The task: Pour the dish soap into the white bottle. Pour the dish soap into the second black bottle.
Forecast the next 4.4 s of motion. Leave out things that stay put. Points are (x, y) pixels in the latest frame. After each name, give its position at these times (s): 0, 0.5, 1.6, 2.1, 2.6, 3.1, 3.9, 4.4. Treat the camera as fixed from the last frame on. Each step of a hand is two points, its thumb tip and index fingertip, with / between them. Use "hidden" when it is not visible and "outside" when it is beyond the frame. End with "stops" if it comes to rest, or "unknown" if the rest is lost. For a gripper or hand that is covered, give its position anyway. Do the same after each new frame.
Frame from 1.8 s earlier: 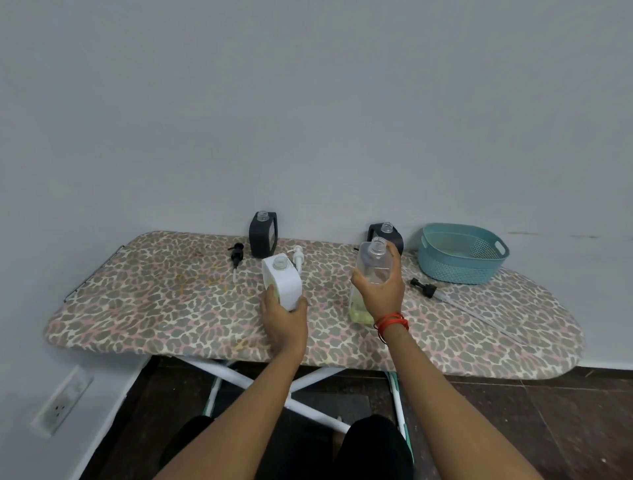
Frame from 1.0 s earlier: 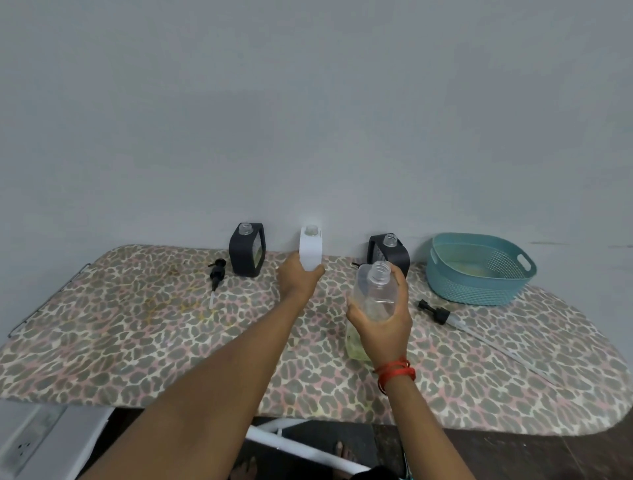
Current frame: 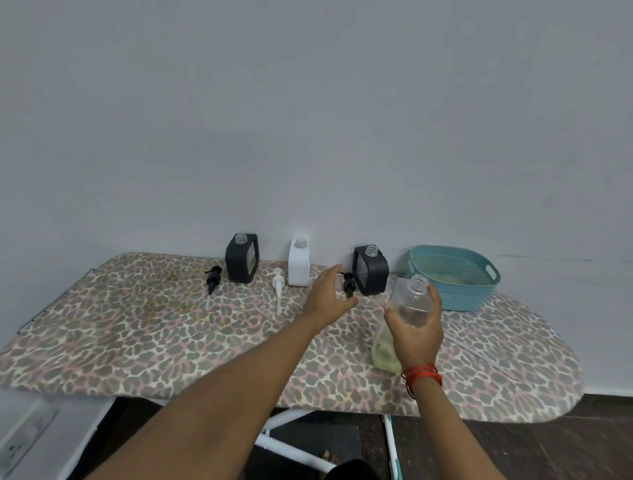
clear dish soap bottle: (404, 323) (401, 322) (391, 322) (347, 315) (330, 299) (333, 292) (338, 279) (338, 275)
black dispenser bottle: (370, 270) (373, 266) (282, 315) (255, 320) stops
left hand: (359, 299)/(337, 266) (384, 289)/(354, 248) (299, 338)/(270, 290) (275, 350)/(250, 298) (271, 352)/(255, 296) stops
right hand: (384, 307)/(424, 281) (382, 312)/(419, 281) (372, 306)/(408, 277) (318, 315)/(334, 273) (314, 324)/(302, 274) (315, 321)/(298, 275) (327, 313)/(300, 273) (328, 312)/(300, 274)

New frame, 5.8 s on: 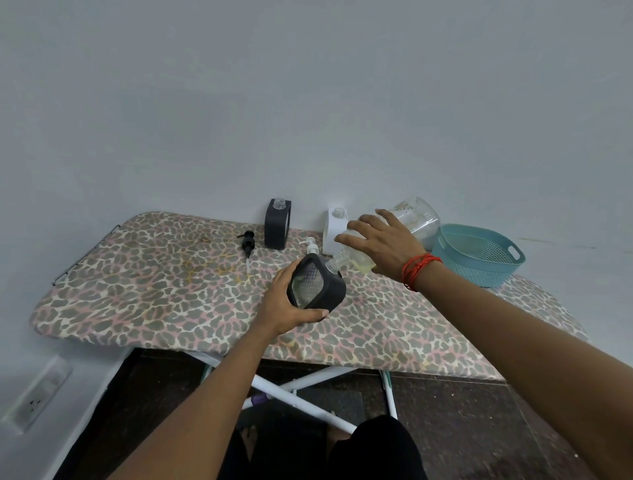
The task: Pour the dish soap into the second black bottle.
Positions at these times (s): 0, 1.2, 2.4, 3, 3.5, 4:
clear dish soap bottle: (389, 234) (357, 206) (355, 199) (360, 210) (386, 241) (433, 289)
black dispenser bottle: (316, 284) (308, 283) (305, 283) (307, 283) (303, 283) (301, 290)
left hand: (329, 312)/(304, 262) (323, 314)/(288, 266) (321, 314)/(287, 266) (323, 312)/(289, 266) (320, 316)/(287, 268) (327, 312)/(294, 289)
right hand: (388, 278)/(348, 240) (342, 232)/(307, 230) (337, 226)/(308, 223) (337, 234)/(309, 229) (363, 259)/(383, 211) (416, 276)/(448, 254)

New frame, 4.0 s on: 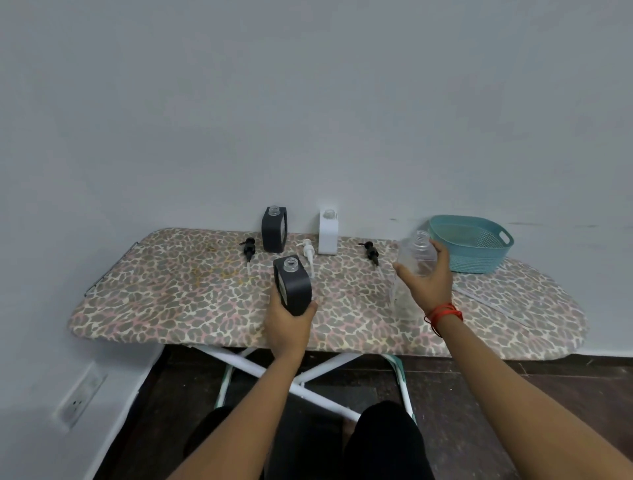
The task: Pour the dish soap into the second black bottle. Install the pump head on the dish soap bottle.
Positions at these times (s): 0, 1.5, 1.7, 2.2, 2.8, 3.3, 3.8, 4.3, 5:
clear dish soap bottle: (413, 275) (441, 277) (442, 275) (359, 263) (346, 267) (348, 268) (337, 265) (337, 264) (343, 216)
black dispenser bottle: (292, 285) (393, 232) (396, 232) (393, 236) stops
black pump head with long tube: hidden hidden hidden (448, 277) (436, 277) (419, 271) (407, 143) (384, 133) (371, 151)
left hand: (316, 303)/(287, 285) (410, 249)/(392, 238) (406, 249)/(391, 240) (368, 310)/(333, 266) (359, 299)/(336, 279) (359, 301)/(336, 279) (352, 294)/(322, 274) (351, 294)/(321, 273) (362, 257)/(317, 220)
right hand: (395, 265)/(425, 242) (423, 270)/(456, 245) (425, 269)/(459, 241) (355, 256)/(376, 225) (424, 278)/(435, 265) (426, 275)/(422, 274) (401, 140)/(408, 140) (377, 129)/(385, 129) (343, 152)/(383, 150)

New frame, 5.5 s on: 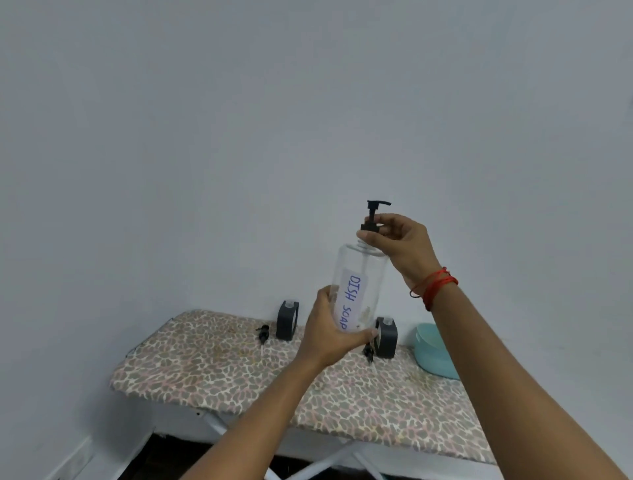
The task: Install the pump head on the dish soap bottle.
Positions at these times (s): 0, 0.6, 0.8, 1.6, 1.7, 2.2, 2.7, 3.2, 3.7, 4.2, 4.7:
clear dish soap bottle: (356, 287) (354, 282) (355, 281) (342, 293) (342, 294) (336, 295) (338, 295) (316, 309) (242, 307) (223, 318) (223, 321)
black pump head with long tube: (369, 231) (365, 225) (376, 225) (358, 240) (360, 241) (347, 243) (348, 245) (320, 261) (246, 275) (226, 287) (226, 287)
left hand: (378, 330)/(340, 290) (373, 321)/(337, 283) (375, 321)/(333, 279) (356, 337)/(330, 297) (358, 336)/(327, 293) (352, 337)/(324, 297) (354, 334)/(318, 295) (338, 342)/(305, 316) (255, 334)/(232, 318) (239, 341)/(213, 327) (253, 365)/(248, 352)
right hand: (361, 236)/(367, 223) (367, 224)/(367, 218) (348, 223)/(369, 220) (356, 246)/(349, 236) (348, 246)/(357, 241) (350, 247)/(344, 236) (346, 241)/(347, 237) (306, 260)/(314, 256) (306, 333)/(309, 332) (300, 369)/(296, 367) (300, 361)/(297, 358)

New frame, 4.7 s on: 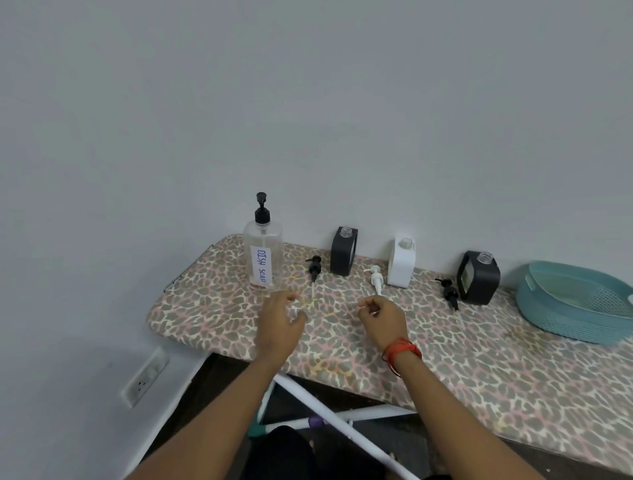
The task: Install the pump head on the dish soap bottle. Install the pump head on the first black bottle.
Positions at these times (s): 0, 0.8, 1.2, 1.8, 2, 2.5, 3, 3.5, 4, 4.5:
black dispenser bottle: (343, 251) (342, 251) (330, 284) (317, 305) (317, 304) (316, 303) (316, 303) (334, 285) (385, 273) (419, 289)
black pump head with short tube: (315, 268) (315, 268) (315, 268) (315, 268) (313, 269) (326, 230) (325, 232) (342, 230) (395, 200) (425, 192)
left hand: (302, 313)/(296, 297) (319, 318)/(318, 309) (331, 316)/(286, 272) (335, 330)/(299, 280) (334, 330)/(300, 280) (336, 326)/(302, 282) (338, 326)/(304, 282) (358, 310)/(321, 261) (425, 302)/(370, 216) (468, 326)/(399, 217)
right hand: (362, 311)/(358, 308) (332, 236)/(345, 239) (330, 270)/(336, 275) (317, 249)/(323, 259) (305, 259)/(316, 268) (322, 229)/(329, 228) (321, 236)/(324, 225) (337, 236)/(340, 224) (374, 217)/(402, 200) (412, 214)/(444, 157)

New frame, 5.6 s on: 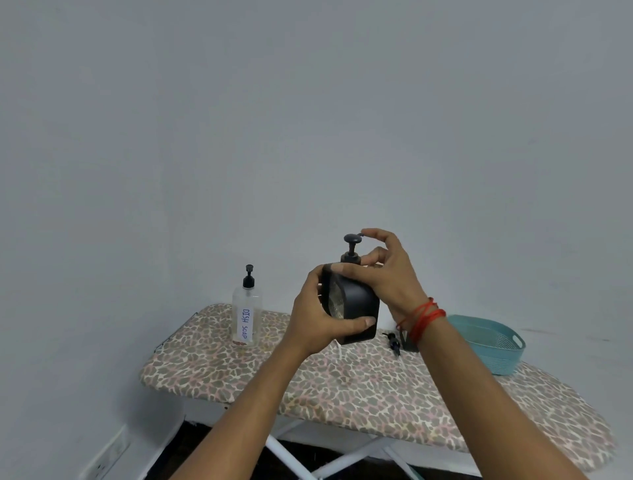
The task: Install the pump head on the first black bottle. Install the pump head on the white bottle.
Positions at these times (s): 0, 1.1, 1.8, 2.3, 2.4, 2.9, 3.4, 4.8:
white dispenser bottle: (355, 318) (355, 318) (355, 318) (355, 318) (355, 318) (355, 318) (355, 318) (335, 342)
black dispenser bottle: (349, 302) (333, 315) (322, 340) (315, 345) (315, 345) (311, 329) (312, 311) (312, 308)
black pump head with short tube: (350, 257) (335, 281) (324, 317) (314, 327) (315, 327) (312, 311) (313, 295) (313, 291)
left hand: (371, 321)/(341, 268) (356, 329)/(322, 287) (336, 359)/(315, 321) (322, 368)/(308, 330) (322, 368)/(307, 338) (320, 346)/(307, 335) (321, 325)/(307, 316) (336, 361)/(306, 334)
right hand: (336, 266)/(361, 232) (350, 268)/(350, 266) (363, 363)/(365, 369) (366, 373)/(366, 376) (366, 372)/(366, 376) (367, 372)/(367, 375) (367, 374)/(366, 376) (335, 331)/(339, 328)

